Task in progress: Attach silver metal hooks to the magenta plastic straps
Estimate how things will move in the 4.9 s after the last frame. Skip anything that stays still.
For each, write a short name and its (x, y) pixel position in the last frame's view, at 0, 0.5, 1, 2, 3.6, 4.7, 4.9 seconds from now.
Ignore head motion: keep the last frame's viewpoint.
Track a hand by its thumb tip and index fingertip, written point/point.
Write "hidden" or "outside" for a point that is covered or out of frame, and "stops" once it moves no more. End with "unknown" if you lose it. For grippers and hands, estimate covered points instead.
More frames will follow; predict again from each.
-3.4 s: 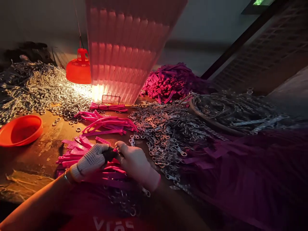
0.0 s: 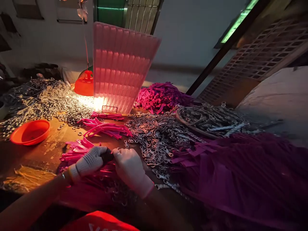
silver metal hook: (114, 153) (110, 166) (110, 170) hidden hidden hidden hidden
magenta plastic strap: (88, 140) (94, 149) (95, 148) hidden hidden hidden hidden
silver metal hook: hidden hidden hidden (121, 146) (106, 166) hidden hidden
magenta plastic strap: hidden hidden hidden (87, 141) (87, 151) hidden hidden
silver metal hook: hidden hidden hidden hidden hidden (127, 144) (119, 149)
left hand: (111, 159)/(110, 162) (110, 172)/(108, 177) (103, 169)/(103, 173) (100, 152)/(103, 148) (102, 163)/(100, 170) unknown
right hand: (118, 155)/(115, 153) (113, 174)/(112, 160) (108, 175)/(114, 172) (120, 144)/(119, 142) (109, 164)/(104, 160) (127, 144)/(126, 144) (120, 148)/(118, 146)

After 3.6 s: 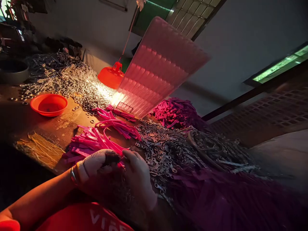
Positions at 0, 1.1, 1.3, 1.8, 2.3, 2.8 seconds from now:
silver metal hook: hidden (140, 145) (134, 146) (117, 162) (114, 165) (114, 162)
magenta plastic strap: hidden hidden (115, 122) (113, 133) (112, 145) (113, 142)
right hand: (125, 158)/(121, 152) (142, 144)/(139, 144) (136, 146)/(133, 143) (125, 164)/(120, 159) (119, 169)/(116, 166) (118, 165)/(114, 166)

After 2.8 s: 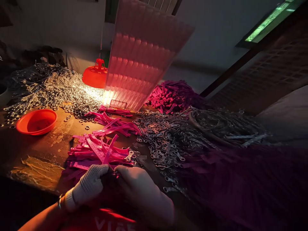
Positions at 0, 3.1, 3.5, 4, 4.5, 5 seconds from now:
silver metal hook: hidden (125, 169) (123, 160) (124, 158) (124, 159) (127, 182)
magenta plastic strap: hidden (116, 190) (105, 146) (117, 173) (118, 175) (110, 164)
left hand: (110, 178)/(113, 183) (117, 173)/(122, 168) (120, 162)/(118, 167) (124, 163)/(122, 169) (122, 164)/(120, 170) (109, 154)/(109, 150)
right hand: (120, 175)/(116, 177) (126, 174)/(121, 161) (126, 162)/(122, 157) (127, 158)/(124, 156) (126, 163)/(127, 159) (129, 172)/(136, 168)

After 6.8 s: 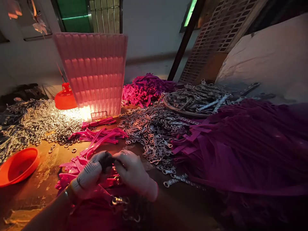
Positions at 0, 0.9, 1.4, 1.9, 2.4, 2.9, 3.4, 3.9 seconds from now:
silver metal hook: hidden (121, 147) (114, 165) (113, 177) hidden hidden hidden hidden
magenta plastic strap: hidden (112, 146) (101, 160) (95, 165) (97, 175) hidden hidden hidden
silver metal hook: hidden hidden hidden hidden hidden hidden (113, 168) (114, 179)
magenta plastic strap: hidden hidden hidden hidden hidden hidden (106, 184) (110, 189)
left hand: (111, 164)/(109, 164) (115, 143)/(116, 145) (112, 176)/(114, 177) (111, 184)/(110, 191) (80, 158)/(83, 156) (105, 162)/(111, 155) (110, 175)/(109, 173) (110, 185)/(109, 193)
right hand: (115, 161)/(111, 162) (122, 147)/(118, 146) (117, 167)/(114, 164) (114, 186)/(114, 179) (131, 150)/(133, 149) (129, 139)/(131, 136) (115, 171)/(111, 164) (115, 180)/(115, 179)

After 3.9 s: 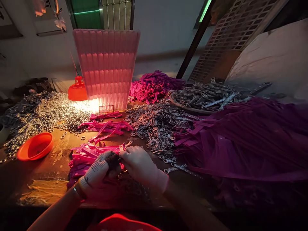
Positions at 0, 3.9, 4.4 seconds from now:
right hand: (122, 158)/(122, 158) (114, 165)/(120, 160) (138, 134)/(139, 133)

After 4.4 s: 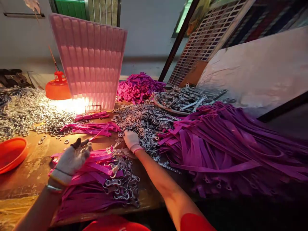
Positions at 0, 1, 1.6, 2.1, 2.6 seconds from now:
silver metal hook: hidden (106, 160) (105, 158) (110, 151) (106, 152)
magenta plastic strap: hidden (86, 147) (88, 145) (95, 141) (88, 141)
left hand: (83, 143)/(88, 142) (103, 171)/(106, 153) (105, 163)/(103, 146) (95, 150)/(101, 145) (103, 158)/(103, 160)
right hand: (125, 136)/(126, 135) (110, 162)/(106, 156) (110, 161)/(105, 156) (111, 149)/(112, 145) (105, 153)/(102, 149)

